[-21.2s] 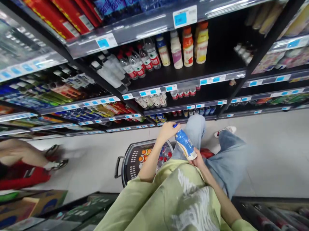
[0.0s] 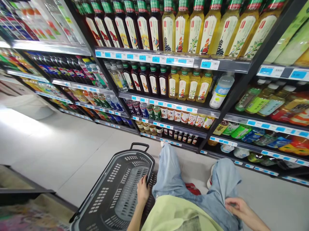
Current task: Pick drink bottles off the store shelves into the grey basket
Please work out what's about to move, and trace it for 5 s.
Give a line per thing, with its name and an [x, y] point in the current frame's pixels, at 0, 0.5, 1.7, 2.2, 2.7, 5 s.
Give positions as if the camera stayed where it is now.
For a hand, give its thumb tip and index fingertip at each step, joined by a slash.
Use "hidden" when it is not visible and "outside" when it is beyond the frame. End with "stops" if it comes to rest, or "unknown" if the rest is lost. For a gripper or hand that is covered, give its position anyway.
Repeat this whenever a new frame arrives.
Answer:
grey shopping basket: [119, 191] [121, 192] [147, 156] [166, 126] stops
green-label tea bottle with white cap: [250, 97] [250, 97] [250, 97] [250, 97] [250, 97] [208, 157]
left hand: [148, 183]/[147, 176] [149, 186]/[149, 178] [155, 175]/[157, 170] [173, 159]/[172, 150] [170, 156]/[170, 148] [177, 157]/[178, 151]
right hand: [224, 204]/[225, 209] [214, 192]/[217, 198] unknown

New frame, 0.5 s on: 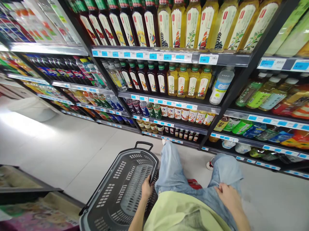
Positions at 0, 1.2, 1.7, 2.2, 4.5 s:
grey shopping basket: [124, 190] [147, 154] [164, 123] stops
green-label tea bottle with white cap: [249, 92] [249, 92] [249, 92] [249, 92] [209, 153]
left hand: [151, 183]/[151, 175] [157, 173]/[159, 167] [174, 157]/[173, 148] [172, 154]/[171, 146] [178, 155]/[179, 148]

